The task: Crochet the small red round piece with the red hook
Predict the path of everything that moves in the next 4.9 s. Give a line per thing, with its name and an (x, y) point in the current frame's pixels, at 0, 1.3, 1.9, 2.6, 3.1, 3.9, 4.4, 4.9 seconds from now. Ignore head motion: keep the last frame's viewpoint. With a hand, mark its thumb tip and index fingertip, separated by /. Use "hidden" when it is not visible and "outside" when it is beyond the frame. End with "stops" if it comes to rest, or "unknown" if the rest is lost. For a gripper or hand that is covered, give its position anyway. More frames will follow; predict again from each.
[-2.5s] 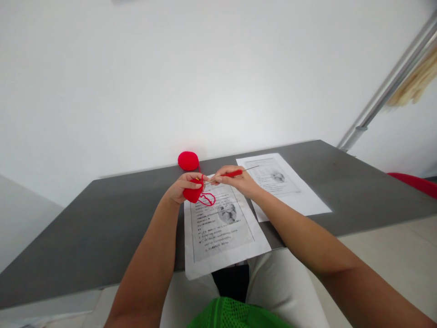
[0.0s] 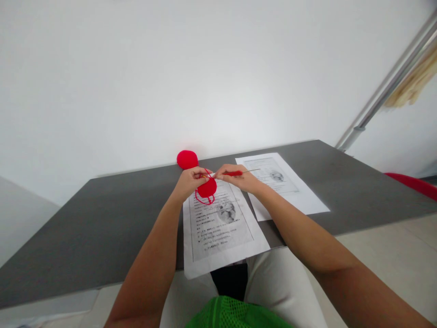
small red round crochet piece: (207, 188) (214, 181) (209, 183) (210, 185) (210, 186) (210, 186) (210, 187) (211, 193)
red-handled crochet hook: (234, 173) (230, 186) (228, 177) (233, 171) (230, 176) (230, 174) (233, 170) (226, 179)

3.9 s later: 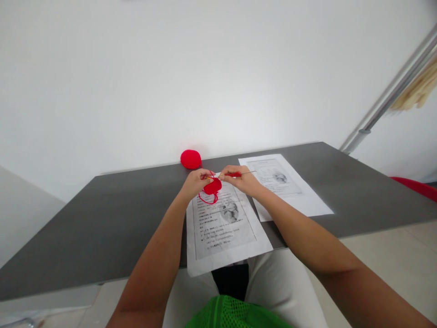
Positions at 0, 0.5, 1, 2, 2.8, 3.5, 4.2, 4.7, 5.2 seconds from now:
small red round crochet piece: (213, 186) (214, 187) (215, 192) (215, 179) (211, 186) (208, 187) (196, 191) (194, 195) (193, 195)
left hand: (213, 180)/(215, 177) (214, 181)/(214, 178) (215, 187)/(218, 181) (214, 167)/(216, 166) (216, 176)/(220, 168) (214, 178)/(216, 168) (204, 183)/(208, 177) (203, 188)/(207, 182) (202, 190)/(206, 185)

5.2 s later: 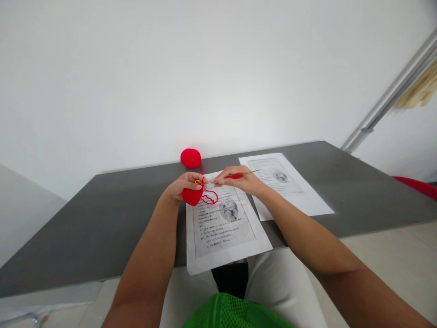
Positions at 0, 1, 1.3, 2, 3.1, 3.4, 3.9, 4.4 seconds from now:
small red round crochet piece: (193, 194) (205, 190) (208, 187) (209, 185) (210, 185) (213, 185) (213, 181) (213, 177)
left hand: (201, 189)/(205, 184) (212, 185)/(215, 176) (212, 185)/(216, 173) (210, 179)/(212, 175) (212, 179)/(214, 176) (214, 179)/(217, 175) (216, 174)/(216, 169) (217, 171)/(219, 169)
right hand: (220, 183)/(217, 183) (217, 180)/(212, 178) (219, 175)/(213, 176) (223, 173)/(218, 174) (224, 174)/(220, 176) (222, 177)/(218, 179) (221, 179)/(216, 177) (219, 178)/(215, 175)

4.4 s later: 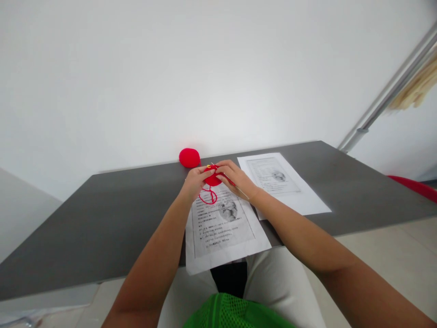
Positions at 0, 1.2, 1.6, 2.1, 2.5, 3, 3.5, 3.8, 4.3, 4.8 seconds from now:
small red round crochet piece: (212, 177) (209, 176) (209, 177) (208, 180) (208, 182) (212, 184) (211, 183) (213, 183) (215, 183) (210, 187)
red-handled crochet hook: (231, 183) (230, 180) (232, 176) (236, 171) (238, 168) (233, 176) (235, 175) (234, 174) (229, 180) (229, 184)
right hand: (219, 177)/(215, 174) (218, 178)/(213, 177) (219, 176)/(216, 177) (221, 174)/(219, 175) (222, 167)/(220, 169) (219, 176)/(212, 175) (220, 173)/(214, 177) (219, 173)/(214, 174) (216, 175)/(215, 176) (216, 179)/(213, 178)

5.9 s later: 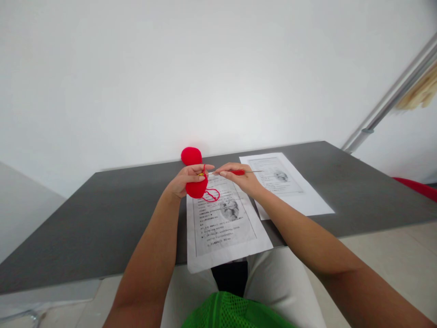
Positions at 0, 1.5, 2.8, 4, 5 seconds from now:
small red round crochet piece: (197, 187) (195, 191) (207, 184) (211, 185) (211, 181)
red-handled crochet hook: (236, 172) (241, 171) (236, 173) (237, 176) (233, 183)
left hand: (205, 180)/(212, 168) (203, 185)/(208, 180) (212, 176)/(212, 172) (216, 179)/(215, 173) (214, 173)/(215, 164)

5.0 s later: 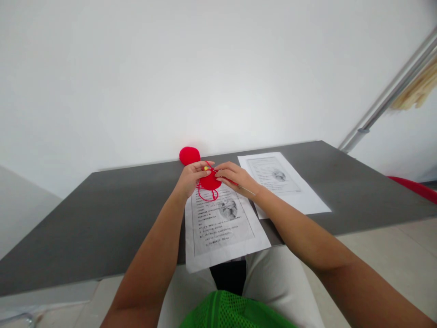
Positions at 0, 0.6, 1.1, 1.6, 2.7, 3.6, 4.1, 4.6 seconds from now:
small red round crochet piece: (210, 180) (213, 178) (209, 176) (209, 182) (216, 179) (208, 188) (207, 184) (199, 190)
red-handled crochet hook: (231, 182) (228, 186) (228, 177) (236, 169) (231, 178) (234, 174) (236, 171) (233, 175)
left hand: (213, 173)/(213, 164) (218, 171)/(216, 162) (206, 171)/(208, 163) (212, 176)/(213, 172) (218, 171)/(218, 166) (210, 183)/(213, 178) (212, 176)/(213, 172) (208, 185)/(208, 184)
right hand: (218, 180)/(213, 179) (216, 178)/(212, 175) (217, 175)/(214, 176) (220, 170)/(218, 171) (219, 174)/(213, 174) (219, 175)/(214, 177) (220, 173)/(215, 173) (218, 180)/(213, 180)

